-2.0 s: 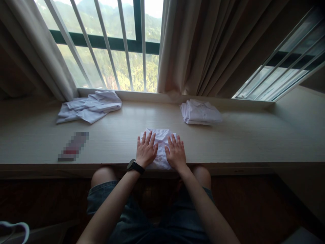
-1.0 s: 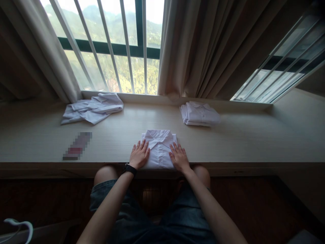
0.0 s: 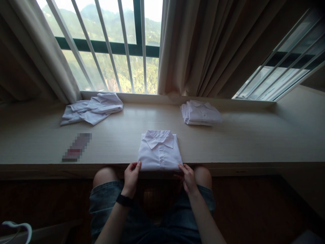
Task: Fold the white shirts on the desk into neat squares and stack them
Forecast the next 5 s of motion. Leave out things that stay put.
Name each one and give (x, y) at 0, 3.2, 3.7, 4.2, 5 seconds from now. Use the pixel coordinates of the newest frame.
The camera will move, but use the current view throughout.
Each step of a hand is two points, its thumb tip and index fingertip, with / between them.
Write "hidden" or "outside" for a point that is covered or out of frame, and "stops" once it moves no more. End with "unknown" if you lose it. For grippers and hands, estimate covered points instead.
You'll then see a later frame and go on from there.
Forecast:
white collared shirt: (159, 152) (205, 107) (202, 108) (208, 114) (207, 113)
left hand: (141, 162)/(141, 165) (158, 149)/(162, 140) (159, 150)/(161, 141) (159, 151)/(160, 143) (160, 152)/(160, 144)
right hand: (178, 164)/(178, 165) (201, 103)/(203, 103) (207, 103)/(214, 101) (195, 112)/(200, 110) (187, 117)/(190, 110)

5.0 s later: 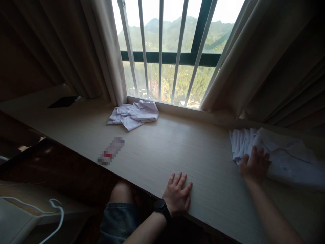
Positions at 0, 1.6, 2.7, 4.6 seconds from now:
white collared shirt: (134, 115) (137, 113) outside hidden
left hand: (192, 198)/(194, 183) (144, 112)/(142, 112) unknown
right hand: (246, 157)/(255, 147) (216, 163)/(217, 158) unknown

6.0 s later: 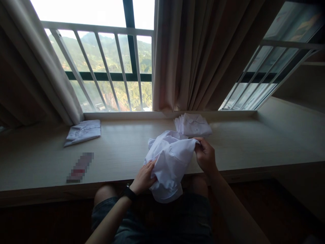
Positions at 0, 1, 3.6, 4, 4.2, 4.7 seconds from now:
white collared shirt: (169, 163) (158, 157) (147, 119) (146, 76) (148, 117) (145, 147)
left hand: (153, 177)/(158, 160) (134, 158)/(131, 162) (98, 55)/(100, 70) (68, 47)/(76, 56) (104, 123)/(104, 123) (116, 170)/(117, 170)
right hand: (195, 143)/(192, 142) (182, 137)/(181, 135) (189, 73)/(187, 74) (208, 64)/(206, 60) (192, 128)/(189, 126) (179, 166)/(175, 163)

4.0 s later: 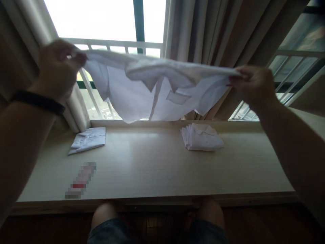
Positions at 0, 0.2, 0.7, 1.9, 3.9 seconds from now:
white collared shirt: (157, 88) (157, 130) (151, 160) (151, 164) (160, 164)
left hand: (80, 61)/(87, 69) (110, 137)/(110, 135) (118, 186)/(120, 185) (142, 186)/(144, 174) (161, 208)/(174, 198)
right hand: (228, 77)/(226, 73) (205, 144)/(202, 141) (188, 184)/(184, 180) (195, 145)/(192, 141) (254, 158)/(253, 155)

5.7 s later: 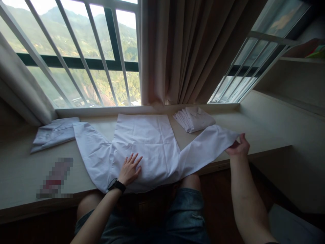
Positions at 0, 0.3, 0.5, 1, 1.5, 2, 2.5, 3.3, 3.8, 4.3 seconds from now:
white collared shirt: (146, 152) (147, 151) (143, 151) (139, 150) (139, 152) (142, 152) stops
left hand: (140, 167)/(143, 157) (137, 165)/(138, 155) (130, 164)/(132, 155) (128, 166)/(132, 156) (129, 165)/(132, 156) (132, 165)/(134, 156) (132, 165)/(134, 156) (132, 165)/(134, 156) (132, 165)/(134, 157) (142, 134)/(142, 133)

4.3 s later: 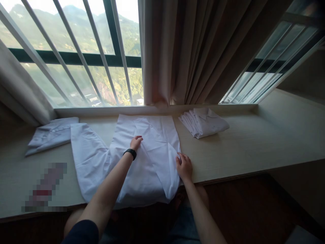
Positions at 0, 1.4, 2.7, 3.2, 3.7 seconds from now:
white collared shirt: (143, 161) (143, 159) (139, 167) (142, 166) (141, 165)
left hand: (143, 139)/(143, 137) (137, 122)/(137, 120) (90, 205)/(89, 202) (80, 166)/(71, 165) (87, 166)/(87, 155)

